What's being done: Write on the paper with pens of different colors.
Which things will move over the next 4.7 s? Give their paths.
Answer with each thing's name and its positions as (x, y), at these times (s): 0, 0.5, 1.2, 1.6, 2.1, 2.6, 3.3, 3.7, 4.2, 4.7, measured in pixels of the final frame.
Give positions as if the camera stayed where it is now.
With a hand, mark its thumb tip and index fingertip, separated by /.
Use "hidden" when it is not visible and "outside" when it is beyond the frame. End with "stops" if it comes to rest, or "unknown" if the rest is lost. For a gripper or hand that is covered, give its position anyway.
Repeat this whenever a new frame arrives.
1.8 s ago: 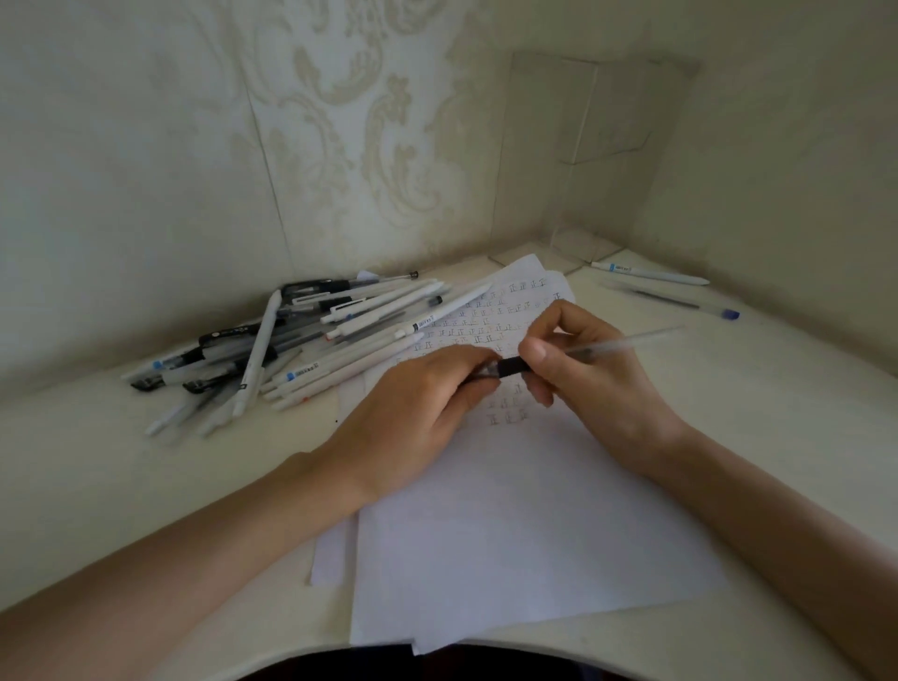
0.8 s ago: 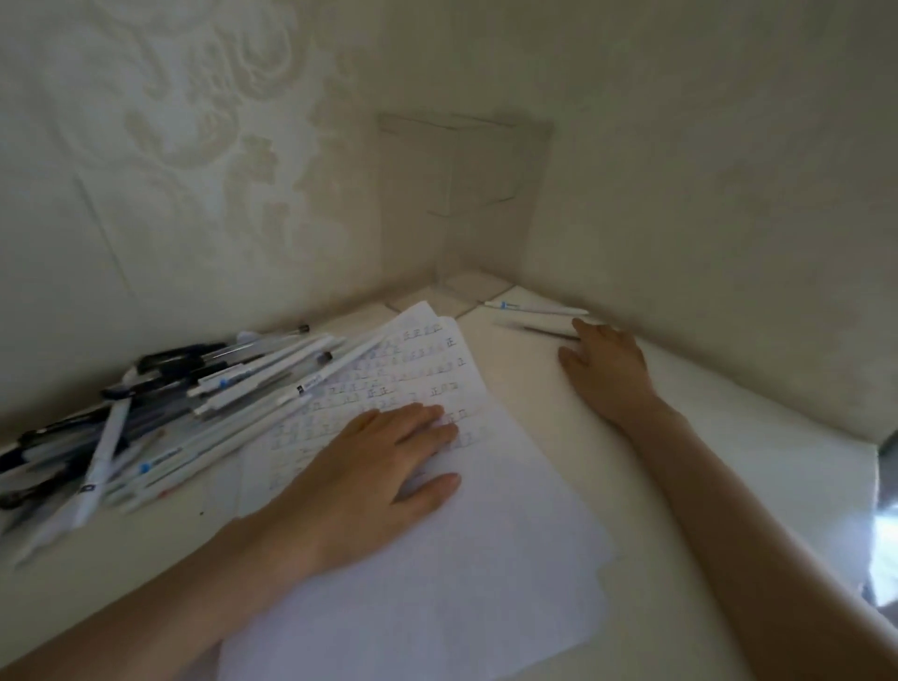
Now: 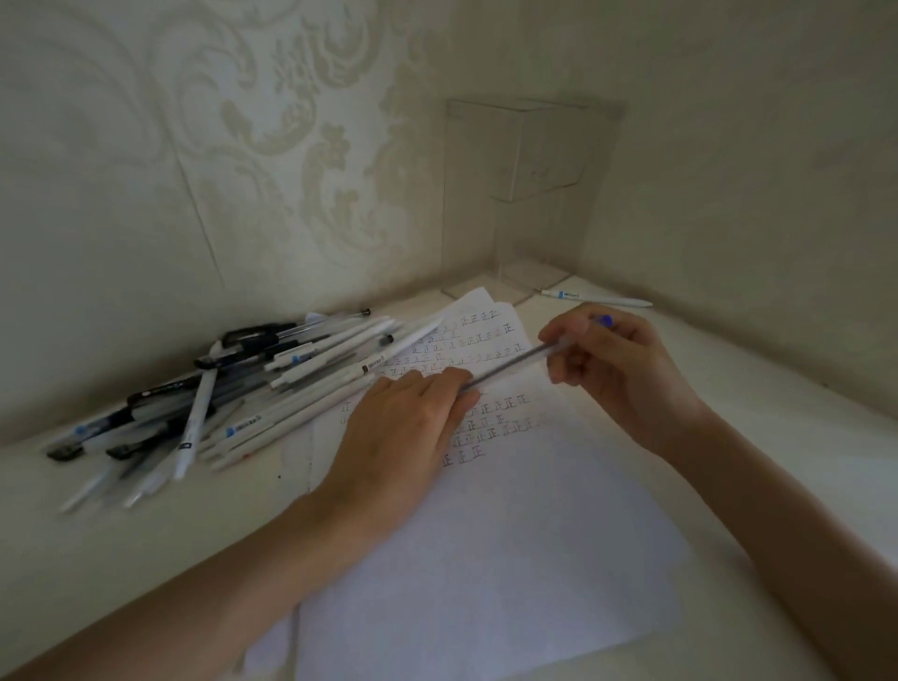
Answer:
clear pen with blue end: (530, 355) (548, 382) (565, 388) (553, 392) (554, 389) (549, 396) (514, 414) (497, 427) (656, 430) outside
left hand: (470, 389)/(462, 391) (496, 409)/(477, 419) (458, 498)/(445, 428) (454, 486)/(464, 435) (456, 485)/(463, 433) (415, 445)/(430, 411) (437, 450)/(423, 429) (440, 460)/(425, 453) (574, 471)/(547, 471) outside
right hand: (550, 327)/(546, 350) (512, 384)/(519, 395) (501, 409)/(530, 420) (493, 412)/(521, 421) (495, 413)/(523, 420) (490, 421)/(520, 427) (488, 397)/(479, 407) (462, 398)/(508, 426) (590, 394)/(599, 429) outside

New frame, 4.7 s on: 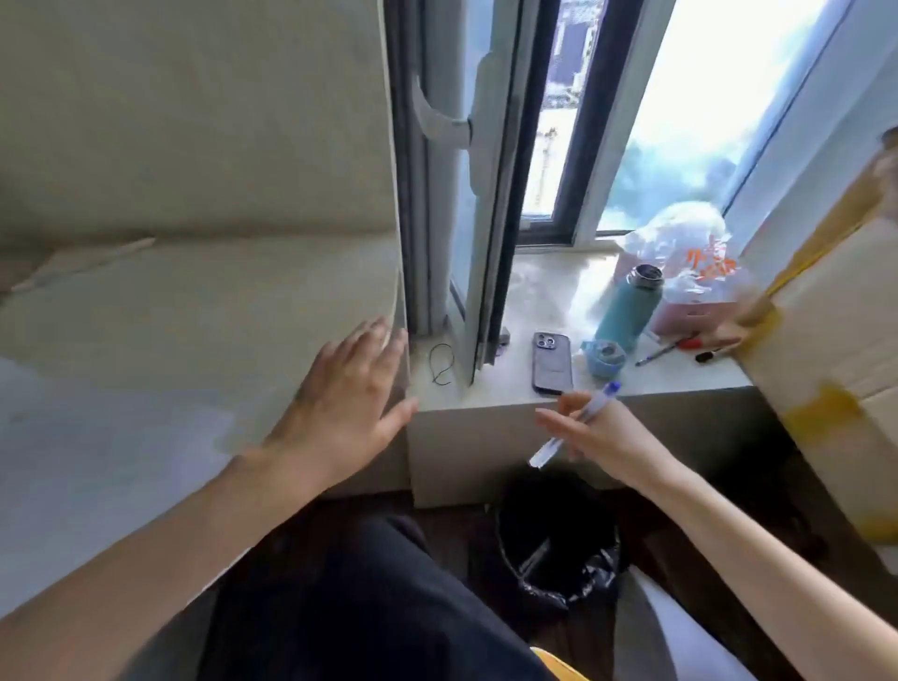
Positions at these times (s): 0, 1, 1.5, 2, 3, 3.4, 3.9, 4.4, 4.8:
white pen with blue label: (84, 263) (84, 263) (82, 264) (43, 270) outside (8, 365) (12, 372) (5, 369) outside
left hand: (422, 391)/(405, 319) (25, 441)/(36, 403) outside outside outside outside outside outside outside
right hand: (533, 409)/(560, 438) (155, 302)/(154, 318) (72, 289)/(56, 269) (13, 282)/(29, 278) outside outside outside outside outside

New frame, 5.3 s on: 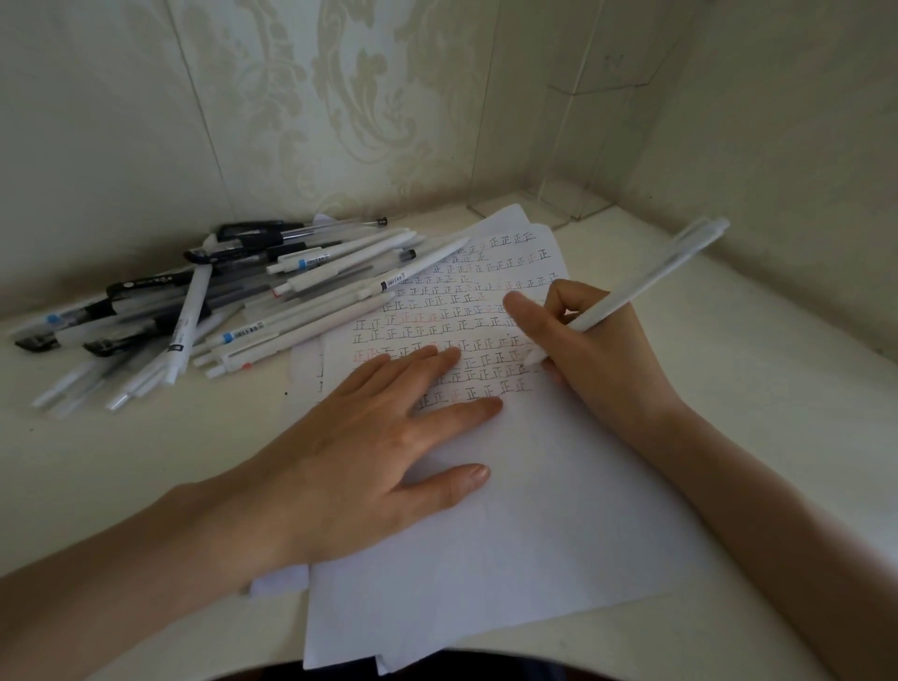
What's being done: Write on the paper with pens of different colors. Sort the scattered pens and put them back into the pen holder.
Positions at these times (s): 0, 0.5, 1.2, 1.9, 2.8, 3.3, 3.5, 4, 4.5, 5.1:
white pen with blue label: (626, 292) (537, 375) (480, 384) (303, 252) hidden hidden hidden hidden hidden hidden
stack of white paper sheets: (498, 431) (498, 431) (498, 431) (498, 431) (439, 439) (496, 446) (576, 448) (689, 431) (704, 413) (704, 413)
pile of white and black pens: (246, 300) (246, 300) (246, 300) (246, 300) (246, 300) (255, 291) (285, 289) (350, 280) (312, 299) (293, 290)
left hand: (488, 476)/(514, 386) (490, 478)/(490, 357) (473, 461)/(495, 398) (328, 308)/(318, 276) (385, 353)/(387, 299) (445, 385)/(446, 308) (548, 421)/(527, 325) (622, 371)/(581, 307) (455, 340)/(410, 240) (514, 300)/(510, 235)
right hand: (505, 297)/(556, 341) (493, 340)/(474, 307) (480, 337)/(460, 304) (511, 308)/(486, 276) (517, 312)/(516, 314) (560, 338)/(580, 268) (626, 345)/(646, 271) (743, 308)/(776, 250) (561, 282)/(553, 260) (592, 240)/(587, 204)

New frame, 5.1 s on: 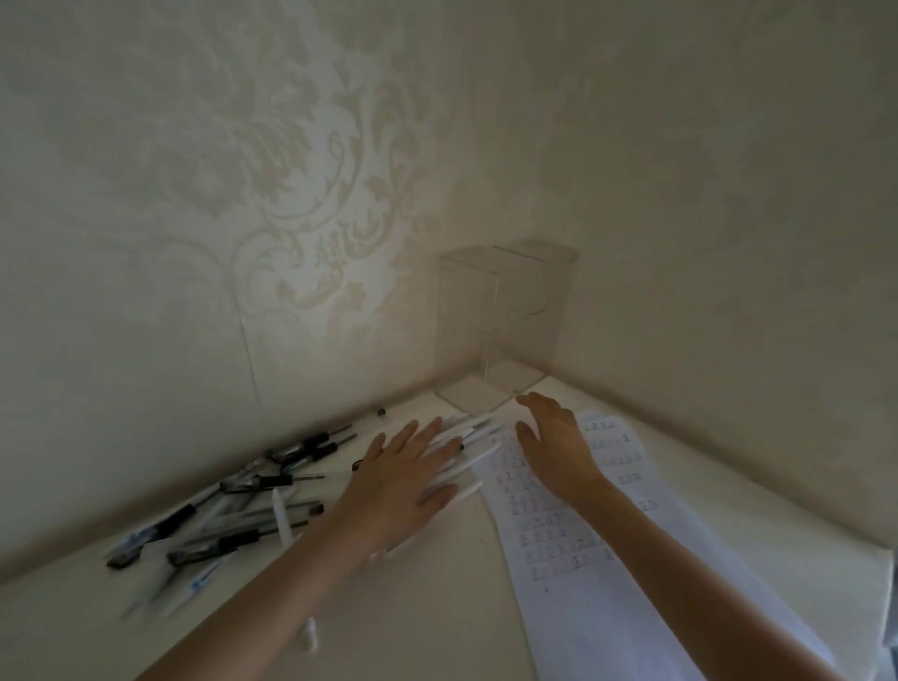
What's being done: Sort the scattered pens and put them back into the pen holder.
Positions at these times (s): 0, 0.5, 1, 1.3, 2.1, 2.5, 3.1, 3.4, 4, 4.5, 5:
stack of white paper sheets: (624, 550) (657, 547) (704, 535) (691, 539) (705, 578) stops
clear plastic pen holder with hinged lid: (525, 323) (525, 323) (525, 323) (525, 323) (543, 316) (578, 398) (567, 385) (566, 395) stops
pile of white and black pens: (309, 491) (297, 500) (284, 501) (283, 502) (273, 503) stops
bunch of white pens: hidden hidden hidden hidden hidden hidden hidden hidden (388, 517) (432, 525) (485, 540)
left hand: (466, 482)/(462, 427) (401, 475)/(414, 446) (444, 496)/(444, 437) (459, 421)/(443, 390) (521, 337)/(486, 289) (565, 423)/(535, 368) (571, 439)/(520, 356) (580, 452)/(526, 362) (330, 491)/(321, 468) (345, 483)/(335, 464) (351, 468)/(342, 461)
right hand: (522, 421)/(516, 393) (538, 452)/(537, 423) (534, 484)/(524, 446) (544, 421)/(540, 394) (564, 337)/(568, 310) (606, 423)/(620, 387) (611, 275)/(644, 223) (601, 329)/(624, 280) (355, 492)/(411, 500) (423, 490)/(442, 504) (465, 494)/(489, 514)

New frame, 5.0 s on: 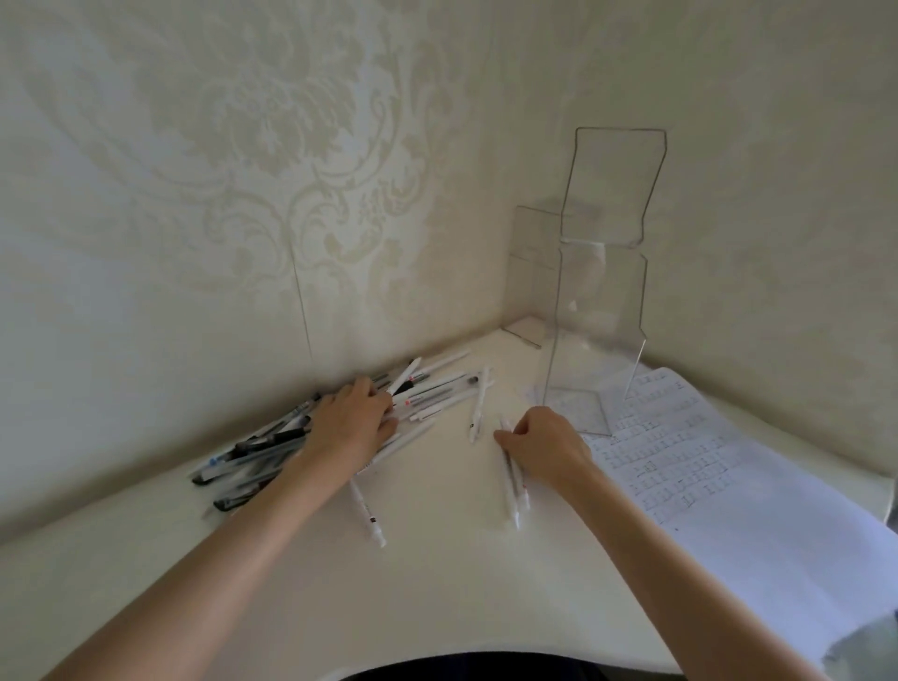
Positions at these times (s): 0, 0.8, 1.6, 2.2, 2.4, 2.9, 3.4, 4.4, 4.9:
bunch of white pens: (514, 475) (672, 256) (579, 375) (579, 375) (579, 375) (579, 375) (579, 375) hidden hidden
clear pen with black end plug: hidden (464, 368) (514, 452) stops
bunch of white pens: hidden hidden hidden (464, 402) (460, 406) (465, 373) (632, 268) (621, 369) (621, 369)
bunch of white pens: hidden hidden hidden (397, 387) (403, 387) (406, 383) (484, 275) (582, 373) (582, 373)
left hand: (394, 408)/(385, 404) (439, 398)/(432, 424) (509, 465)/(483, 465) (420, 386)/(398, 394) (427, 389)/(403, 392) (410, 378)/(399, 381) (493, 281)/(500, 291) (415, 400)/(408, 380) (434, 380)/(426, 368)
right hand: (498, 430)/(520, 447) (680, 210)/(685, 252) (570, 395)/(569, 409) (457, 382)/(481, 388) (459, 390)/(466, 393) (457, 363)/(456, 371) (627, 263)/(631, 279) (479, 405)/(468, 392) (496, 398)/(482, 391)

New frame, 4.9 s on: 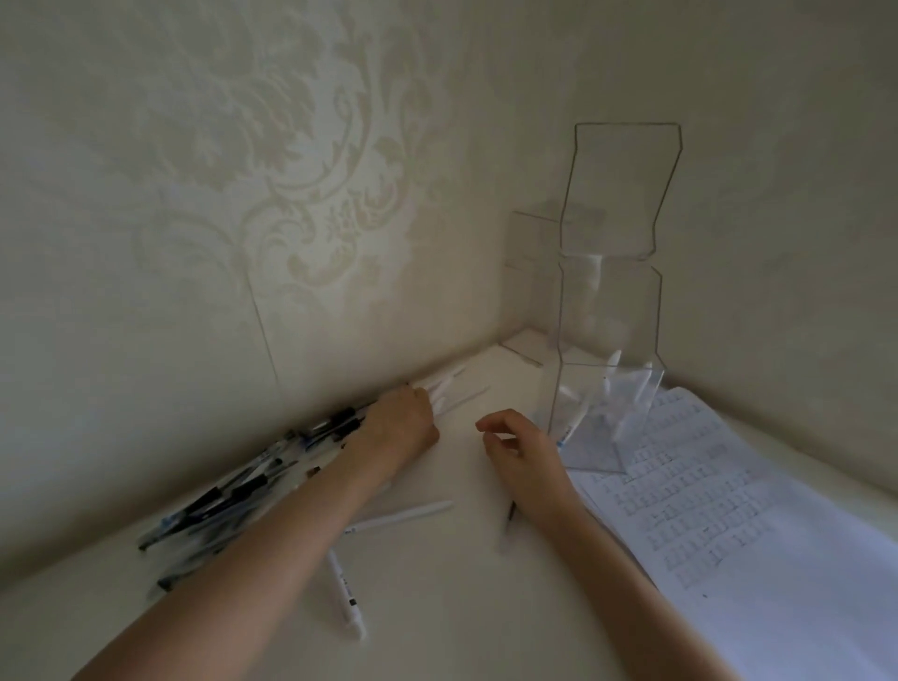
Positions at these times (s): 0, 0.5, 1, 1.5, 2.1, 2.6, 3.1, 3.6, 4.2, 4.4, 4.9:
bunch of white pens: (425, 400) (489, 381) (758, 221) (611, 390) stops
white pen with red label: (407, 418) (429, 401) (584, 266) hidden hidden hidden hidden hidden hidden hidden hidden
white pen with red label: hidden hidden hidden (442, 392) (428, 386) (447, 402) (416, 447) (456, 469) (411, 531) (383, 508) (455, 472)
white pen with black label: (341, 583) (341, 583) (341, 583) (341, 583) (341, 583) (341, 583) (325, 593) (366, 577) (356, 575) (419, 508) (473, 492)
white pen with blue label: (393, 518) (393, 518) (393, 518) (393, 518) (393, 518) (393, 518) (393, 518) (393, 518) (393, 518) (367, 517) (376, 480)
left hand: (423, 410)/(414, 394) (457, 403)/(469, 425) (609, 227)/(609, 251) (518, 340)/(506, 325) (336, 473)/(330, 460) (322, 470)/(324, 465) (322, 553)/(335, 532) (323, 518)/(382, 511) (325, 534)/(303, 520) (323, 537)/(300, 523) (349, 489)/(330, 496)
right hand: (491, 433)/(476, 426) (465, 382)/(460, 405) (743, 199)/(730, 225) (659, 299)/(685, 281) (420, 395)/(411, 392) (415, 416)/(429, 410) (393, 451)/(382, 438) (430, 466)/(415, 439) (380, 546)/(370, 529) (393, 506)/(396, 492) (436, 481)/(421, 457)

